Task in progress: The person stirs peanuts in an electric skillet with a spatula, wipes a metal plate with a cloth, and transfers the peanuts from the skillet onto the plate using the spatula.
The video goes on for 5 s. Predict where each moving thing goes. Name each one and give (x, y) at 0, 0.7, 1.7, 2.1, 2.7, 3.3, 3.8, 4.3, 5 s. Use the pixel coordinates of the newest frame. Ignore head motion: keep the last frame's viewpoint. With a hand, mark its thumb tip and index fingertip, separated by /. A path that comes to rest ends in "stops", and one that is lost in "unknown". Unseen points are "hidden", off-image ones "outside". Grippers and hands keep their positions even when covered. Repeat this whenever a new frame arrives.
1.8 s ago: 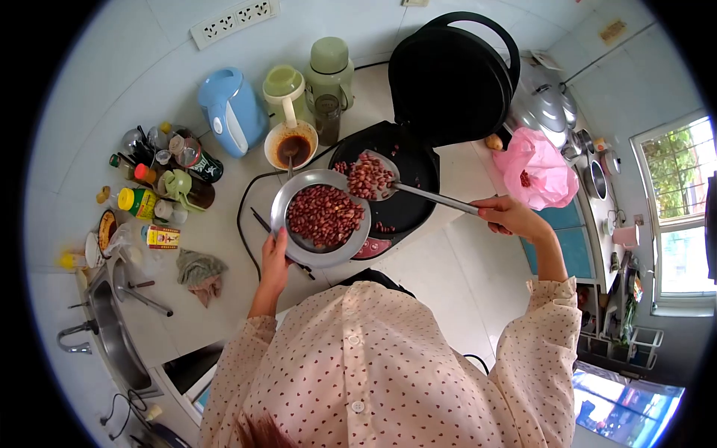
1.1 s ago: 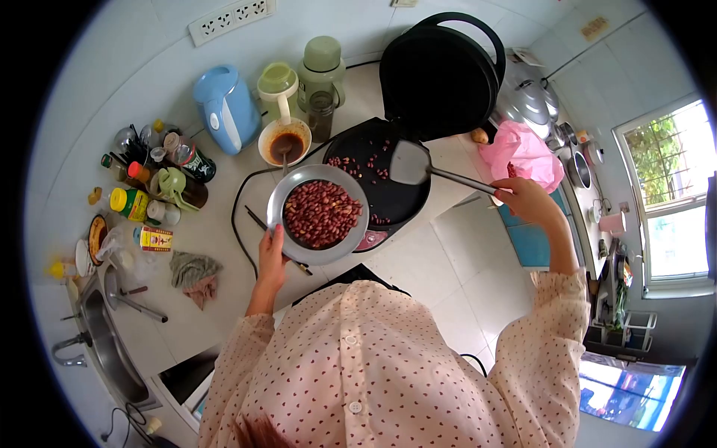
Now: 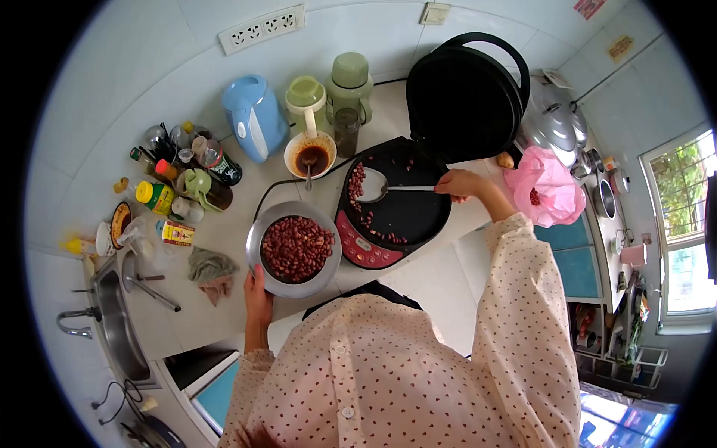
round metal plate: (294, 250) (336, 225) (303, 244) (286, 245) (295, 248) (299, 250) (301, 248) (296, 248) (326, 229)
metal spatula: (403, 188) (441, 190) (420, 163) (361, 198) (420, 164) (456, 208) (433, 219) (400, 191) (436, 183)
red peanuts: (296, 249) (340, 225) (305, 244) (287, 244) (297, 247) (301, 249) (303, 247) (298, 247) (328, 229)
left hand: (257, 266)/(264, 257) (299, 234)/(305, 230) (266, 258)/(277, 252) (250, 261)/(262, 254) (259, 262)/(269, 256) (264, 264)/(273, 259) (265, 263)/(273, 258) (262, 265)/(269, 259) (288, 241)/(296, 237)
right hand: (438, 190)/(441, 195) (474, 198)/(477, 196) (412, 176)/(414, 170) (370, 215)/(377, 207) (425, 180)/(429, 178) (487, 206)/(483, 205) (467, 216)/(461, 218) (424, 182)/(433, 186) (453, 179)/(467, 179)

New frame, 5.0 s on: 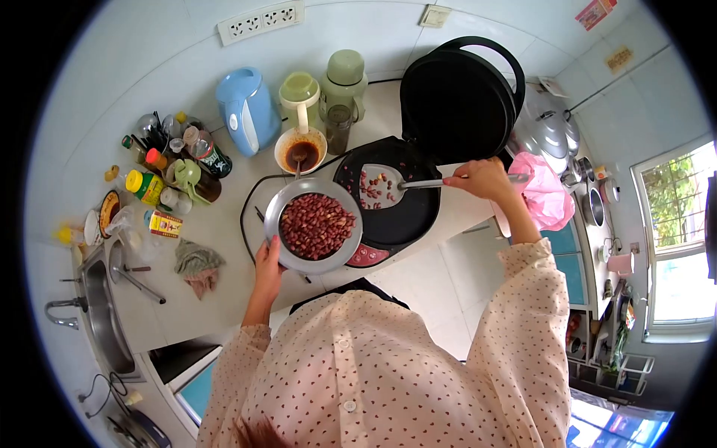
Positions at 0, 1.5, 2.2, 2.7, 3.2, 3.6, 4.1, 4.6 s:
round metal plate: (314, 225) (275, 239) (279, 236) (323, 226) (328, 218) (319, 214) stops
metal spatula: (426, 184) (389, 190) (387, 186) (396, 193) (370, 228) (353, 245) (354, 221) (374, 244)
red peanuts: (316, 225) (277, 239) (281, 236) (325, 227) (328, 219) (319, 215) stops
left hand: (274, 236)/(283, 232) (237, 257)/(247, 249) (243, 255)/(251, 248) (285, 235)/(294, 232) (290, 231)/(300, 229) (281, 229)/(292, 226) stops
right hand: (443, 180)/(457, 181) (400, 191)/(418, 187) (403, 191)/(411, 203) (410, 199)/(428, 196) (396, 237)/(409, 235) (389, 251)/(395, 243) (389, 230)/(395, 221) (416, 254)/(418, 242)

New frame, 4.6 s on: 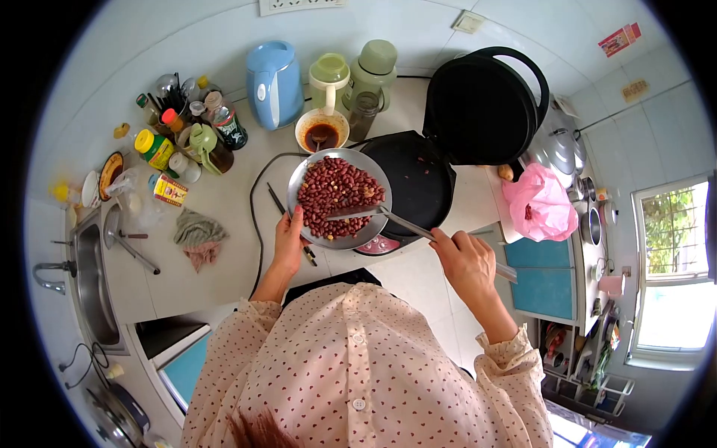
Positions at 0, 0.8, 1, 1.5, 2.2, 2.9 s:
round metal plate: (339, 198) (289, 209) (283, 220) (254, 229) (444, 346) (503, 391)
metal spatula: (410, 226) (470, 212) (465, 200) (475, 218) stops
red peanuts: (338, 198) (289, 210) (283, 221) (254, 230) (444, 344) (504, 390)
left hand: (298, 207)/(308, 207) (250, 236)/(258, 226) (245, 251)/(252, 236) (214, 260)/(224, 246) (416, 324)/(418, 322) (504, 367)/(506, 363)
right hand: (438, 244)/(442, 233) (462, 223)/(466, 215) (458, 211)/(462, 203) (470, 233)/(475, 224) (463, 374)/(467, 355) (498, 418)/(498, 409)

